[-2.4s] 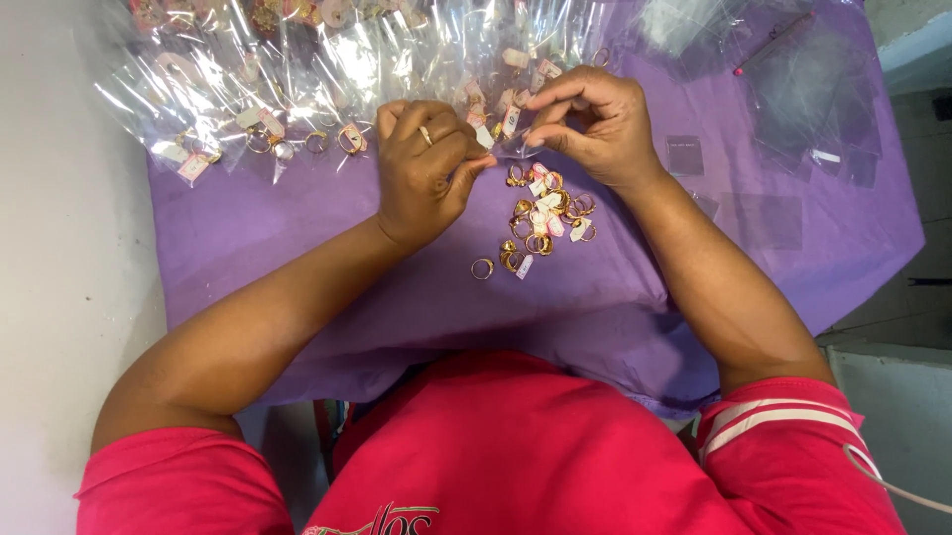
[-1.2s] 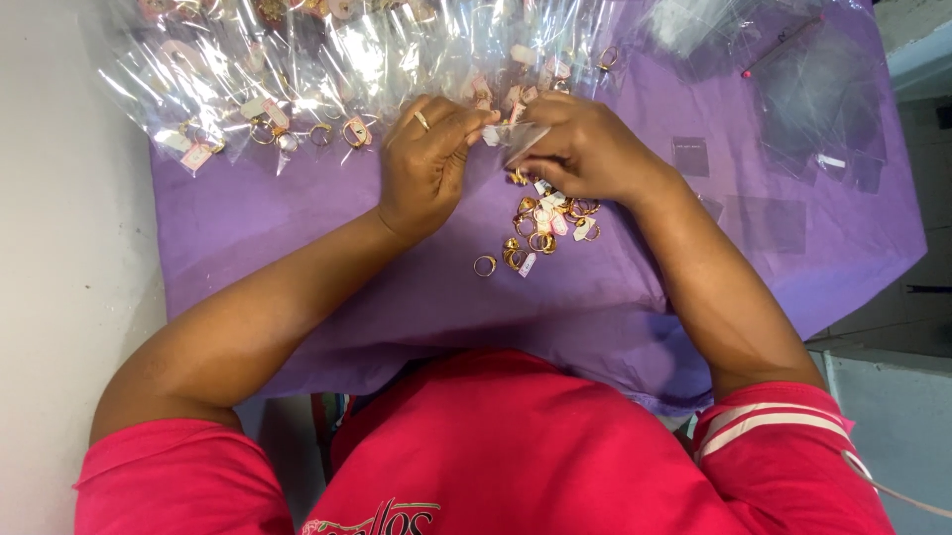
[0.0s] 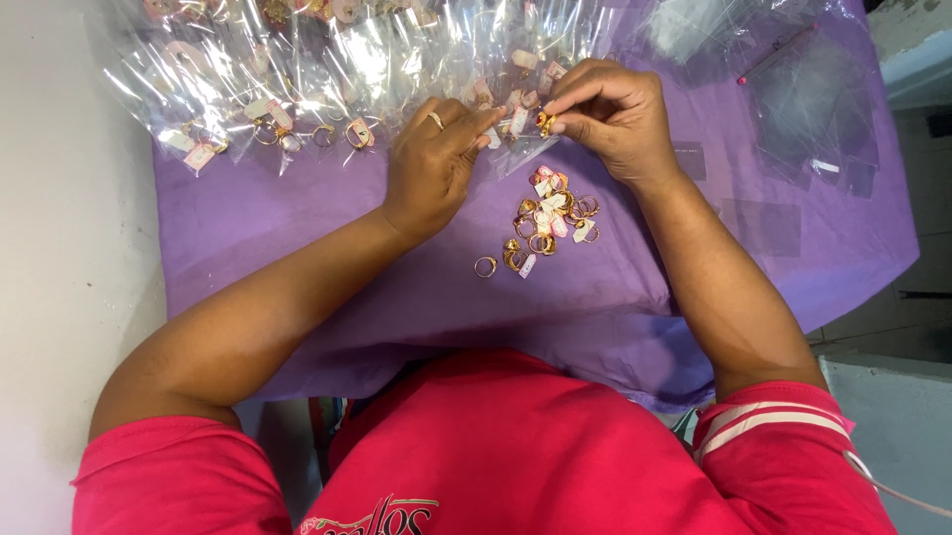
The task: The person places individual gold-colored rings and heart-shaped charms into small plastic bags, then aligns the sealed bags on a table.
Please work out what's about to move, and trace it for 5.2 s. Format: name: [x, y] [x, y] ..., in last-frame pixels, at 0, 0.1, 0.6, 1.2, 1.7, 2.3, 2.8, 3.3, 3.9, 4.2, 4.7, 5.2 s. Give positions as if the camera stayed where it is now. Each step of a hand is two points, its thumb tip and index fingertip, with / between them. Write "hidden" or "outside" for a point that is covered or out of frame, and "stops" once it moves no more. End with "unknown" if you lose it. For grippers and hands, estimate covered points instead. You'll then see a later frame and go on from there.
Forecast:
gold ring with tag: [544, 122] [546, 123] [535, 138] [505, 150] [501, 164] [520, 151] [518, 149] [527, 156] [518, 157] [522, 158] [513, 153] [516, 154]
left hand: [480, 134]/[501, 106] [479, 136]/[501, 105] [486, 143]/[507, 118] [487, 139]/[502, 120] [503, 154]/[507, 138] [503, 152]/[502, 156] [501, 150]/[476, 159] [510, 159]/[505, 150] [504, 154]/[496, 154] [502, 150]/[494, 153] [496, 140]/[484, 149] [498, 144]/[487, 150]
right hand: [546, 123]/[552, 110] [547, 123]/[551, 110] [538, 141]/[537, 121] [538, 144]/[522, 129] [521, 164]/[507, 149] [529, 144]/[543, 100] [522, 145]/[522, 133] [524, 129]/[525, 131] [517, 148]/[525, 138] stops

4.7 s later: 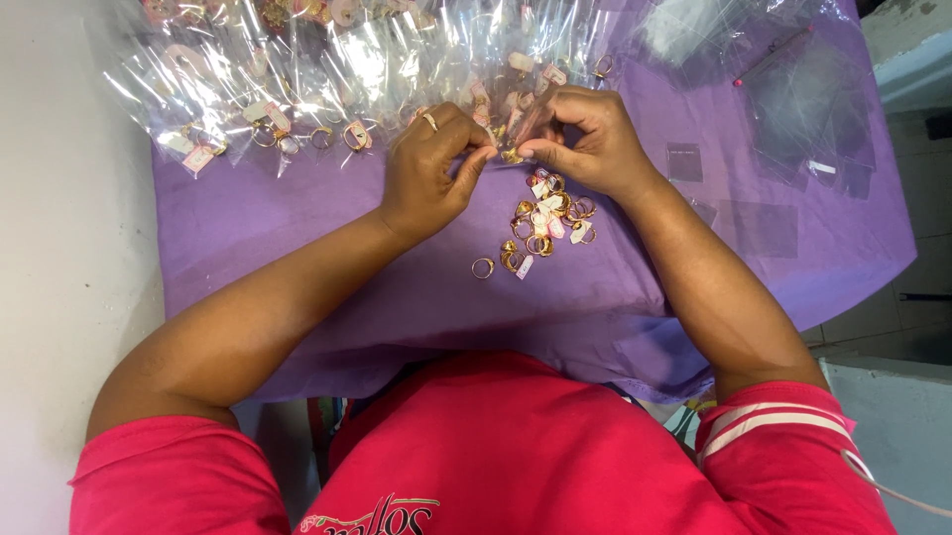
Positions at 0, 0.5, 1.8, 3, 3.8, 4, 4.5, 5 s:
small clear plastic bag: [515, 129] [512, 130] [491, 127] hidden hidden hidden hidden hidden
gold ring with tag: [510, 155] [513, 155] [486, 153] stops
small clear plastic bag: hidden hidden hidden [776, 102] [748, 88] [654, 75] [502, 104] [504, 115]
left hand: [493, 141]/[482, 150] [495, 146]/[485, 152] [470, 138]/[454, 140] [485, 167]/[505, 153] [484, 163]/[510, 158] [487, 159]/[509, 149] [489, 136]/[473, 125] [495, 142]/[482, 157]
right hand: [514, 148]/[518, 139] [514, 145]/[517, 137] [525, 115]/[524, 106] [762, 120]/[804, 80] [771, 69]/[767, 76] [665, 47]/[662, 48] [525, 91]/[534, 55] [522, 97]/[521, 78]

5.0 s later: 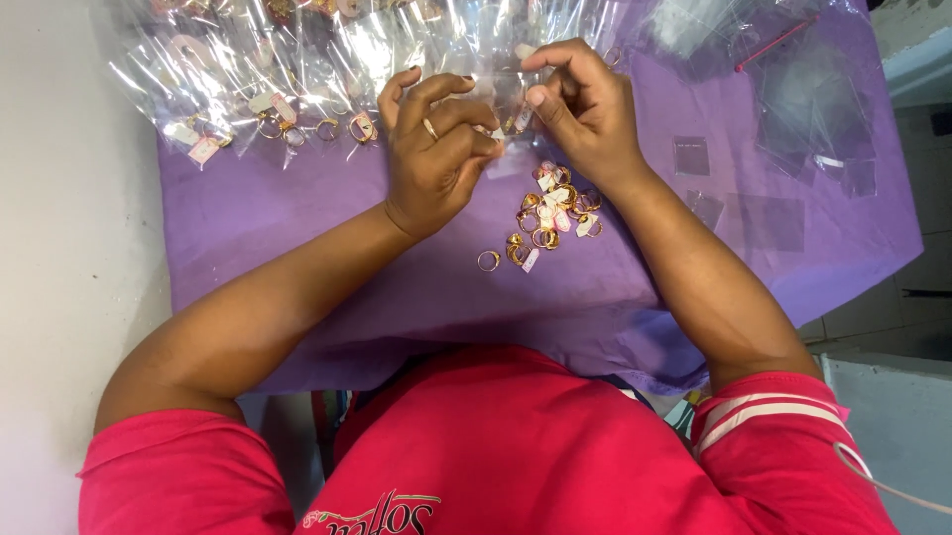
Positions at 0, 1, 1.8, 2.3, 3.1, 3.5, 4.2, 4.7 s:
small clear plastic bag: [510, 107] [507, 109] [507, 124] [518, 119] [523, 124] stops
left hand: [501, 134]/[488, 149] [471, 115]/[491, 112] [482, 141]/[498, 81] [490, 150]/[510, 84] [506, 160]/[519, 101] [508, 159]/[519, 99] [491, 139]/[506, 96] [509, 154]/[514, 102]
right hand: [528, 88]/[528, 69] [541, 113]/[545, 97] [505, 152]/[498, 141] [512, 148]/[501, 121] [509, 147]/[498, 134] [510, 146]/[495, 139] [507, 152]/[486, 136] [503, 161]/[492, 143]

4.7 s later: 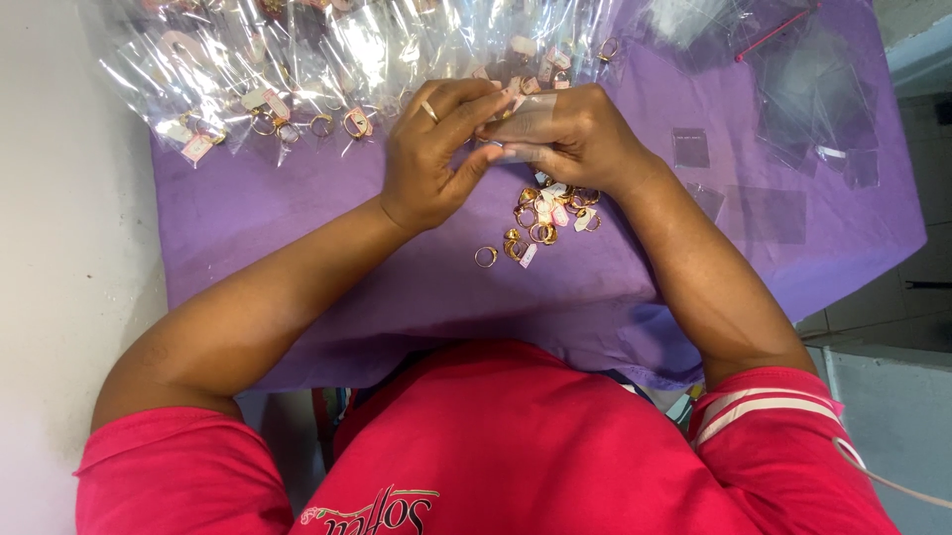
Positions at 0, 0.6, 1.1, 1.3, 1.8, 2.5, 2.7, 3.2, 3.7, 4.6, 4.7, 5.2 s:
small clear plastic bag: [519, 122] [516, 122] [518, 126] [514, 120] [500, 89] stops
gold ring with tag: hidden hidden hidden hidden hidden hidden hidden hidden [537, 187] [553, 146] [565, 128] [572, 65]
left hand: [503, 147]/[507, 94] [504, 151]/[510, 100] [494, 135]/[512, 110] [485, 129]/[504, 102] [462, 107]/[482, 73] [468, 111]/[487, 81] [470, 111]/[485, 83] [470, 110]/[488, 84] [471, 111]/[489, 85] [469, 112]/[490, 87] [468, 111]/[489, 87] [472, 112]/[484, 73]
right hand: [498, 154]/[486, 137] [505, 150]/[490, 140] [506, 144]/[488, 146] [511, 141]/[496, 140] [525, 135]/[543, 120] [539, 167]/[532, 165] [537, 155]/[531, 161] [540, 179]/[531, 176] [536, 195]/[517, 191] [549, 154]/[548, 143] [559, 135]/[562, 127] [570, 69]/[578, 67]

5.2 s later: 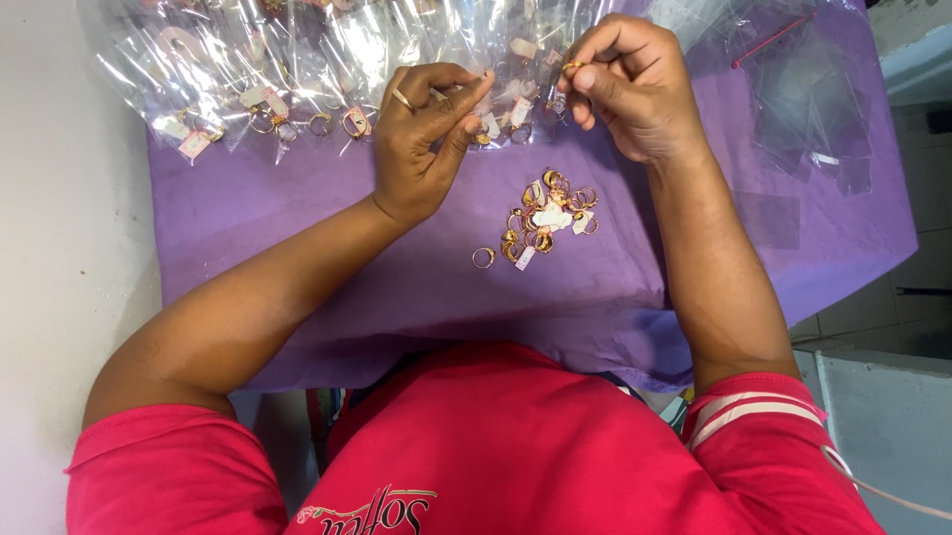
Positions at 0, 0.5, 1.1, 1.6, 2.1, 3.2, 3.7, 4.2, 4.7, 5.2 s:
small clear plastic bag: [500, 95] [504, 102] [505, 109] [504, 109] [505, 111] [503, 110] [505, 115] [505, 120] [492, 127] [507, 121]
gold ring with tag: [573, 68] [536, 102] [520, 103] [506, 109] [503, 112] [493, 114] [489, 129] [486, 143] [483, 156] [504, 142]
left hand: [474, 113]/[486, 75] [480, 114]/[492, 79] [484, 117]/[498, 84] [481, 117]/[496, 83] [482, 117]/[497, 83] [480, 116]/[494, 83] [491, 128]/[504, 93] [509, 149]/[509, 84] [481, 121]/[488, 71] [499, 132]/[479, 138]
right hand: [571, 72]/[579, 70] [543, 103]/[534, 100] [544, 93]/[542, 95] [537, 91]/[550, 92] [540, 85]/[533, 91] [568, 87]/[530, 92] [533, 138]/[505, 128] [507, 158]/[489, 129] [512, 142]/[522, 132] [519, 135]/[518, 57]

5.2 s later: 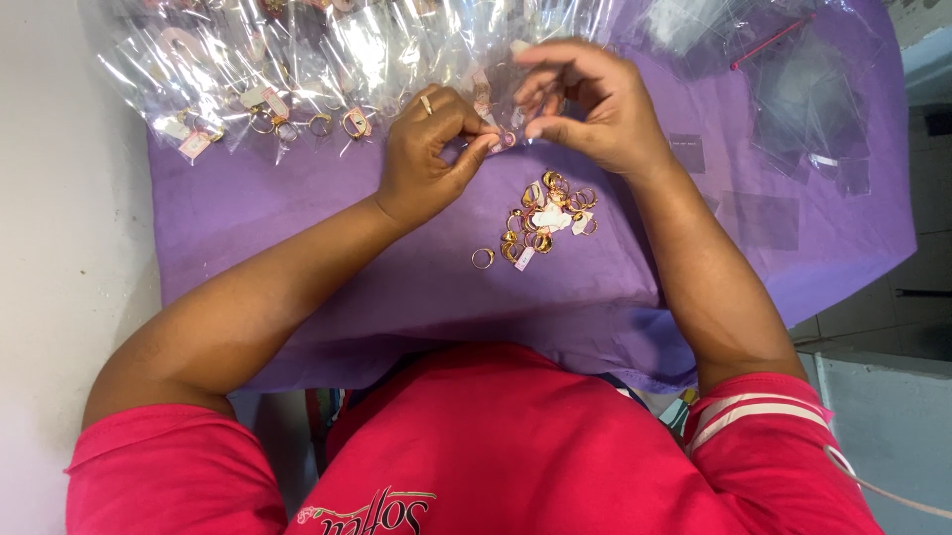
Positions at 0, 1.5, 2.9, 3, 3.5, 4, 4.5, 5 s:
small clear plastic bag: [509, 119] [570, 94] [570, 94] [570, 94] [570, 94] hidden hidden hidden
gold ring with tag: [506, 140] [574, 109] [580, 103] [580, 103] [580, 103] hidden hidden hidden
small clear plastic bag: hidden hidden [765, 80] [761, 80] [666, 88] [510, 128] [516, 135] [532, 165]
left hand: [500, 131]/[480, 137] [527, 206]/[533, 140] [523, 163]/[496, 166] [523, 164]/[498, 168] [513, 154]/[516, 147] [476, 120]/[504, 86] [499, 151]/[517, 134] [521, 171]/[518, 137]
right hand: [520, 134]/[519, 56] [566, 109]/[579, 77] [761, 111]/[773, 71] [766, 102]/[768, 70] [664, 57]/[686, 44] [504, 131]/[489, 51] [512, 139]/[493, 41] [540, 151]/[481, 57]

